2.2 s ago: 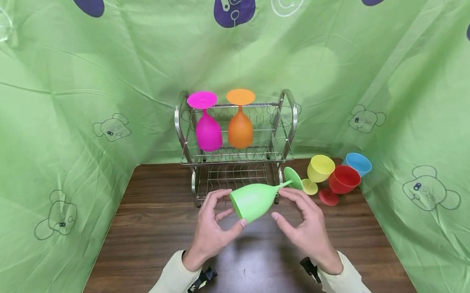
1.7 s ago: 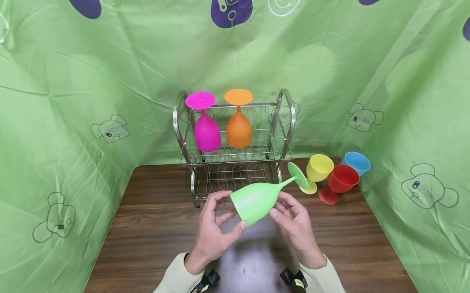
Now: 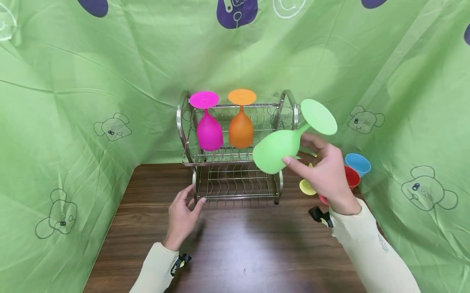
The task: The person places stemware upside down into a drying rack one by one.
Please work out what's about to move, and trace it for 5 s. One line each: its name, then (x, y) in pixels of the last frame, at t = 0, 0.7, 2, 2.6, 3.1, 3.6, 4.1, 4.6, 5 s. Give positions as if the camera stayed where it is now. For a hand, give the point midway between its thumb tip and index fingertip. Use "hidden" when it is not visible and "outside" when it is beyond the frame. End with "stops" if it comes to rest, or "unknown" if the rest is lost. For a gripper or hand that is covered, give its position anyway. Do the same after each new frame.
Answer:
green plastic goblet: (284, 145) (271, 123) (264, 125) stops
red plastic goblet: (351, 178) (351, 178) (351, 178) (351, 178) (351, 178) (351, 178) (351, 178) (337, 179) (338, 179)
left hand: (197, 193) (187, 189) (192, 187) stops
right hand: (289, 148) (273, 120) (266, 123) (271, 125) (305, 140) (347, 169) (356, 181) (350, 182) (349, 181)

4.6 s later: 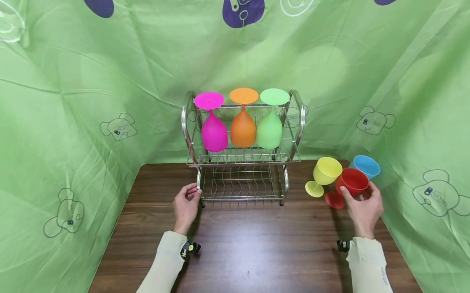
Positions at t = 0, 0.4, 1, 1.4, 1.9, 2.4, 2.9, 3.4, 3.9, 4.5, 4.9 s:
red plastic goblet: (350, 185) (350, 185) (357, 187) (346, 191) (295, 208) (262, 225) (251, 228) (251, 226) (253, 211) (260, 208) (262, 209)
left hand: (197, 188) (197, 188) (196, 189) (196, 191) (218, 202) (245, 217) (248, 222) (244, 219) (235, 209) (238, 211) (239, 212)
right hand: (358, 184) (357, 184) (361, 186) (344, 190) (295, 204) (261, 225) (246, 229) (250, 227) (269, 212) stops

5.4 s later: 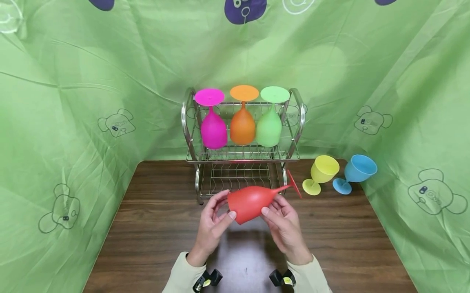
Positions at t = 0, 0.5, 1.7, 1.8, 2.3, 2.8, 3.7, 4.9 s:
red plastic goblet: (256, 201) (245, 198) (237, 185) (236, 183) (232, 178) (225, 174) (221, 170) (222, 170)
left hand: (229, 203) (204, 193) (195, 188) stops
right hand: (263, 202) (250, 200) (236, 183) (236, 181) (231, 176) (224, 170) (219, 168) (249, 178)

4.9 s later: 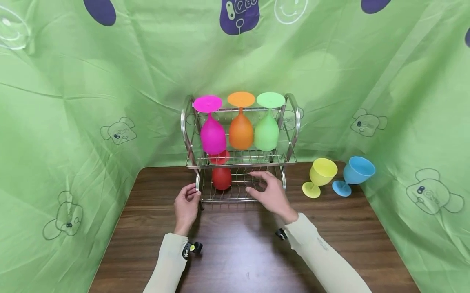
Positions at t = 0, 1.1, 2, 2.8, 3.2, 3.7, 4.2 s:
yellow plastic goblet: (321, 175) (321, 175) (321, 173) (315, 180) (300, 189) (270, 205) (255, 219)
left hand: (196, 189) (195, 190) (196, 190) (196, 191) (204, 196) (225, 209) (243, 219)
right hand: (248, 182) (334, 179) (325, 174) (320, 180) (304, 190) (271, 208) (250, 224)

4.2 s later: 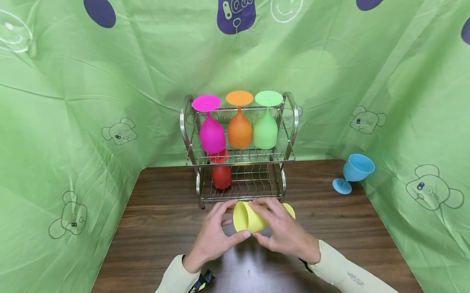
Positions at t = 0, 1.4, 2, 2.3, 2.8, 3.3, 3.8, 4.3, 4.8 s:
yellow plastic goblet: (254, 216) (253, 213) (251, 206) (253, 208) (259, 212) (259, 212) (259, 209) (261, 202) (258, 193)
left hand: (242, 217) (239, 214) (231, 210) (231, 212) (237, 217) (237, 217) (226, 211) (205, 197) (198, 193)
right hand: (250, 222) (263, 216) (268, 218) (266, 215) (264, 216) (263, 216) (264, 213) (263, 205) (259, 195)

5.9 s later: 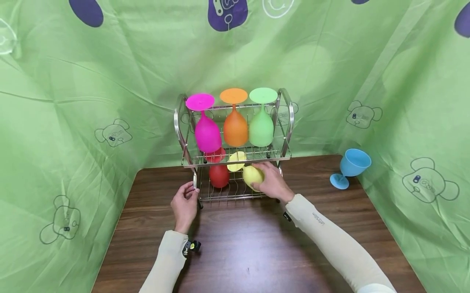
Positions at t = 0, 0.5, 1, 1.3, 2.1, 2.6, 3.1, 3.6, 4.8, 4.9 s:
right hand: (251, 176) (248, 173) (246, 171) (247, 171) (249, 169) (262, 173) (305, 168) (347, 171) (360, 162) (360, 162)

